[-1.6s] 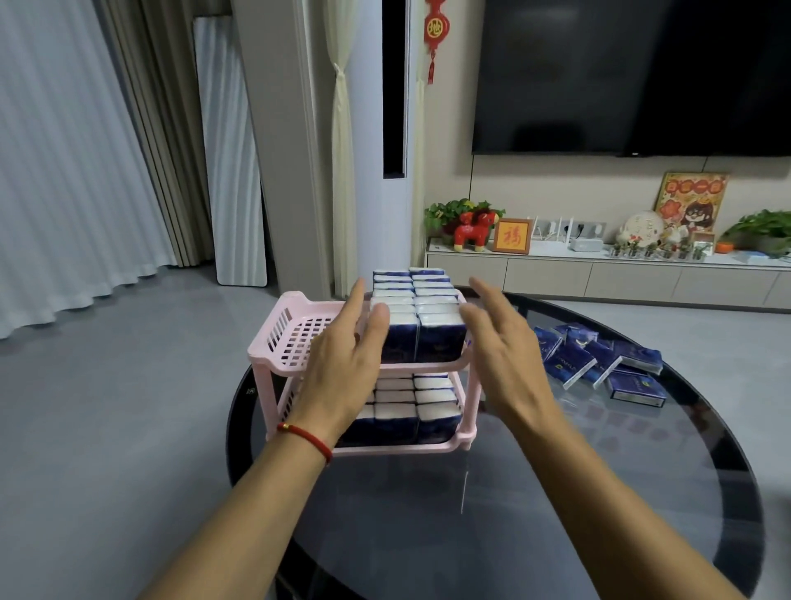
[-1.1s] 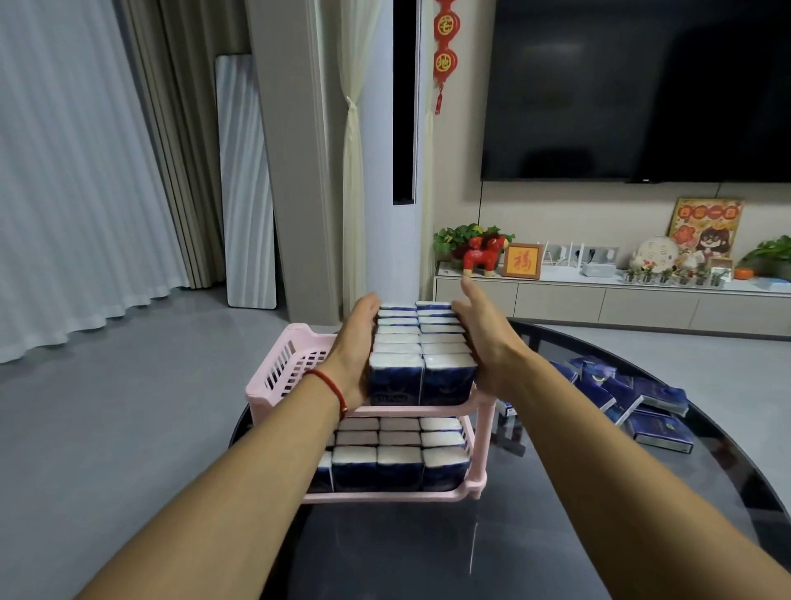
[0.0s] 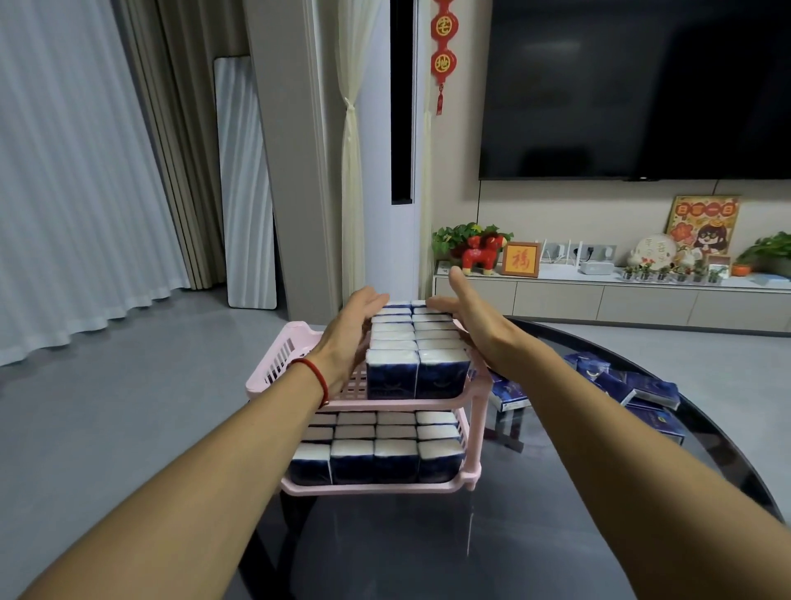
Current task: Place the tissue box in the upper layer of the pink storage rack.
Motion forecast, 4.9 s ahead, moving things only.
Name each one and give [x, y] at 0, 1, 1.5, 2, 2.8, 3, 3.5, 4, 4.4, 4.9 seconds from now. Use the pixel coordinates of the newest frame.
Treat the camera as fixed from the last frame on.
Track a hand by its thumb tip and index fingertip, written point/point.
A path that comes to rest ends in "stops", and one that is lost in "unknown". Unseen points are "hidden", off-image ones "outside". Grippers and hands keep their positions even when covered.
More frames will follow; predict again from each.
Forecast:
blue pocket tissue pack: hidden hidden [565, 468] [569, 516] [541, 505] [543, 512] [467, 513] [408, 491] [403, 524] [296, 312]
blue pocket tissue pack: [656, 422] [656, 422] [656, 422] [656, 422] [647, 470] [631, 538] [507, 528] [436, 530] [417, 567] [313, 341]
left hand: [383, 287]/[385, 295] [548, 524]/[550, 498] [543, 492]/[529, 445] [553, 499]/[547, 483] [536, 496]/[527, 464] [538, 506]/[540, 452] [501, 550]/[482, 481] [436, 541]/[415, 465] [408, 577]/[419, 500] [312, 359]/[314, 300]
right hand: [455, 266]/[427, 300] [571, 424]/[565, 382] [586, 454]/[569, 446] [583, 491]/[568, 492] [645, 461]/[661, 478] [649, 497]/[622, 521] [516, 499]/[528, 513] [444, 542]/[464, 538] [474, 464]/[501, 432] [471, 432]/[470, 420]

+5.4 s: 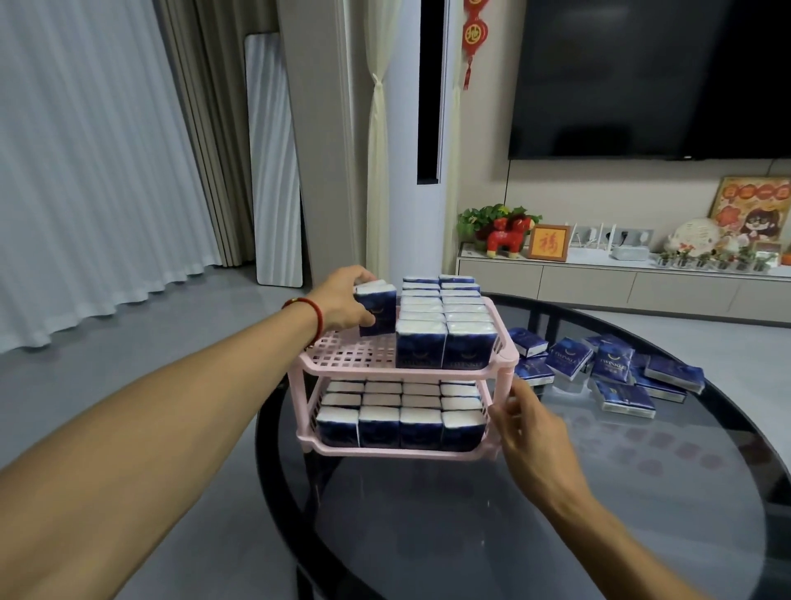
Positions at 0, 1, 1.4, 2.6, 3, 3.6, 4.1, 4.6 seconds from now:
blue pocket tissue pack: [378, 312] [382, 308] hidden [374, 343] stops
blue pocket tissue pack: [534, 371] [534, 371] [534, 371] [550, 474] [532, 491] [528, 482] [475, 478] [426, 428]
blue pocket tissue pack: [625, 398] [625, 398] [625, 398] [625, 398] [625, 398] [600, 472] [516, 498] [441, 469]
left hand: [371, 324]/[377, 286] [383, 329]/[372, 263] [392, 355]/[413, 339] [546, 474]/[547, 480] [526, 475]/[519, 455] [523, 469]/[524, 454] [521, 516]/[500, 458] [440, 487]/[419, 395]
right hand: [495, 402]/[496, 400] [493, 405]/[494, 398] [533, 421]/[531, 410] [532, 492]/[547, 458] [597, 419]/[620, 380] [619, 436]/[594, 458] [518, 443]/[510, 472] [437, 453]/[438, 413]

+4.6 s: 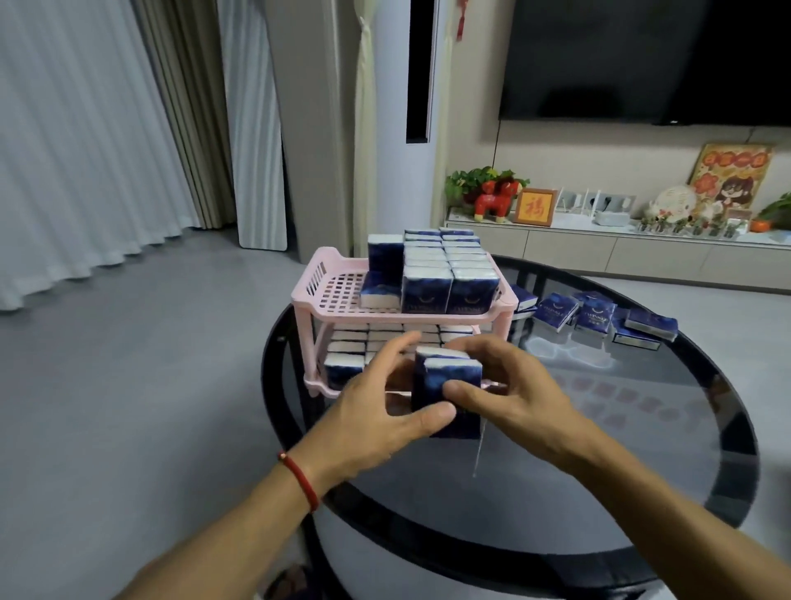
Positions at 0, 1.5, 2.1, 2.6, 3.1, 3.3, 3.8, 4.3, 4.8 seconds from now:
blue pocket tissue pack: [381, 291] [385, 259] [384, 259] hidden hidden hidden [385, 239] stops
blue pocket tissue pack: [433, 366] [428, 356] [397, 210] [377, 236] [380, 242] [380, 243] [382, 245] stops
blue pocket tissue pack: [452, 396] [454, 378] [409, 211] [380, 252] [387, 266] stops
left hand: [452, 411]/[428, 335] [374, 262]/[389, 229] [380, 257]/[387, 228] [369, 259]/[387, 230] [370, 284]/[387, 224] [371, 293]/[380, 219] [388, 301]/[381, 230] [389, 295]/[389, 257] [386, 302]/[378, 236]
right hand: [447, 385]/[446, 351] [453, 371]/[443, 341] [412, 198]/[411, 187] [387, 246]/[382, 222] [384, 266]/[378, 230] [386, 266]/[381, 231] [385, 256]/[376, 243] [389, 257]/[388, 231] [498, 222]/[489, 227]

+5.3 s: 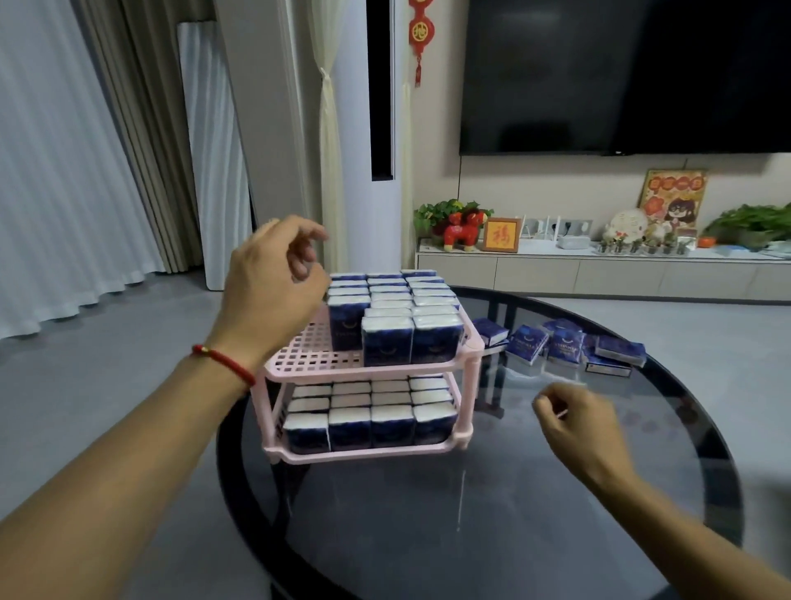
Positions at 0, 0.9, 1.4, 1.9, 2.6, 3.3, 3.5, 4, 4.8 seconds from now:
blue pocket tissue pack: [528, 343] [525, 389] [532, 435] [529, 473] [467, 505] [413, 483] [391, 451] [317, 296] [346, 307]
blue pocket tissue pack: [565, 345] [565, 345] [570, 345] [569, 449] [494, 509] [425, 522] [402, 491] [325, 332] [344, 337]
left hand: [310, 265]/[324, 236] [512, 469]/[514, 451] [549, 480]/[541, 458] [535, 489]/[523, 461] [483, 502]/[501, 464] [439, 523]/[429, 456] [410, 487]/[405, 427] [329, 332]/[332, 290] [348, 340]/[350, 319]
right hand: [539, 400]/[534, 409] [528, 405]/[523, 390] [553, 362]/[559, 341] [569, 473]/[563, 448] [487, 549]/[469, 452] [439, 494]/[427, 458] [432, 468]/[424, 426] [461, 405]/[454, 361] [438, 379]/[452, 307]

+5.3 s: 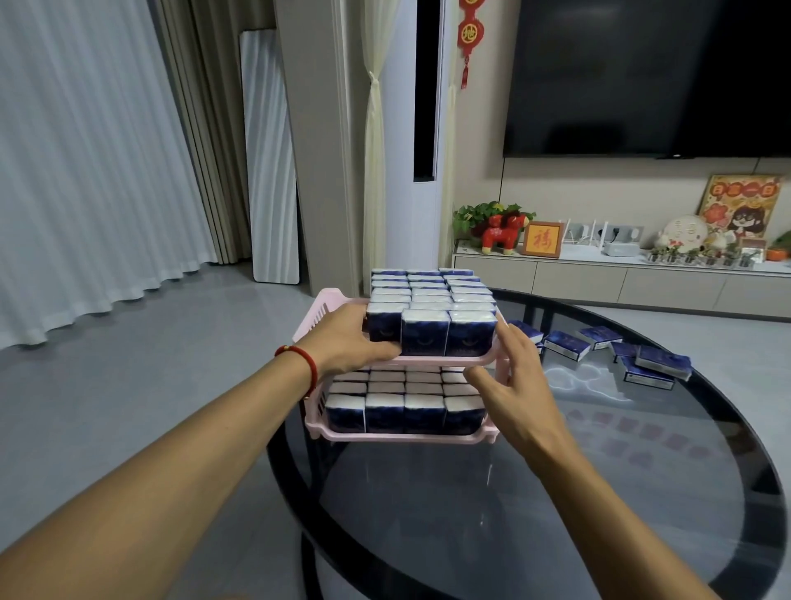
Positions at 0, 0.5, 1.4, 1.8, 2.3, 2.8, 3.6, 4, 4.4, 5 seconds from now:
blue pocket tissue pack: [567, 345] [567, 345] [567, 345] [567, 345] [567, 345] [567, 345] [567, 345] [567, 345] [576, 387] [576, 444]
left hand: [397, 349]/[399, 328] [401, 352]/[397, 321] [401, 351]/[402, 288] [406, 350]/[401, 286] [401, 351]/[399, 287] [407, 349]/[397, 287] [496, 453]/[516, 449] [556, 476]/[558, 471] [555, 471]/[556, 463] [565, 430]/[565, 434]
right hand: [471, 368]/[485, 304] [507, 291]/[514, 278] [474, 245]/[460, 274] [443, 245]/[438, 270] [527, 246]/[482, 259] [506, 254]/[471, 264] [579, 417]/[584, 399] [562, 360]/[576, 335] [584, 398]/[593, 382] [620, 367]/[638, 337]

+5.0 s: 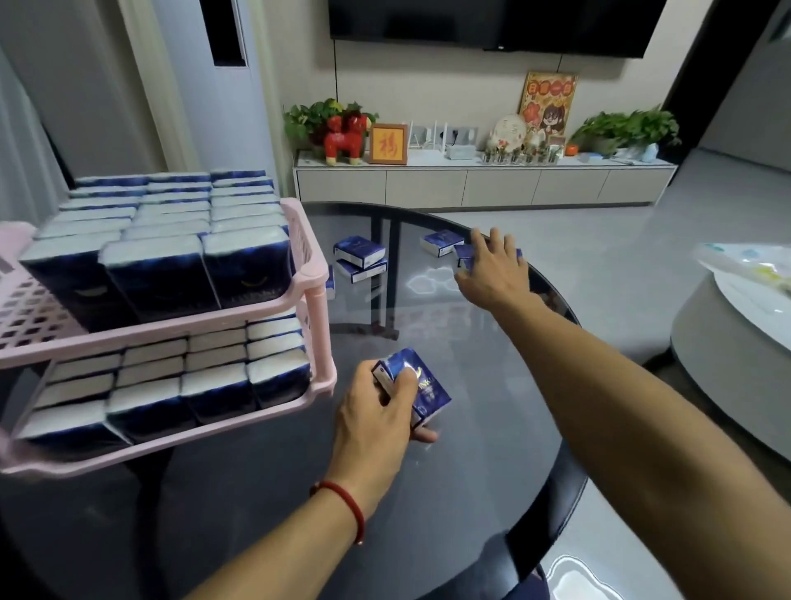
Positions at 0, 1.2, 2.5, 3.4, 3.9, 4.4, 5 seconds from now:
blue pocket tissue pack: [414, 385] [115, 469] outside [70, 425] [43, 437] [268, 486] [384, 423]
blue pocket tissue pack: [507, 256] [139, 458] [46, 290] [60, 296] stops
left hand: [406, 364]/[407, 367] [166, 374]/[197, 350] outside [97, 378]/[31, 287] [73, 384]/outside [284, 435]/[269, 420] [383, 435]/[380, 386]
right hand: [462, 272]/[476, 236] [258, 478]/[208, 462] [86, 317]/[55, 232] [214, 224]/[221, 230] [173, 251]/[152, 195] [430, 294]/[418, 278] [468, 300]/[473, 285]

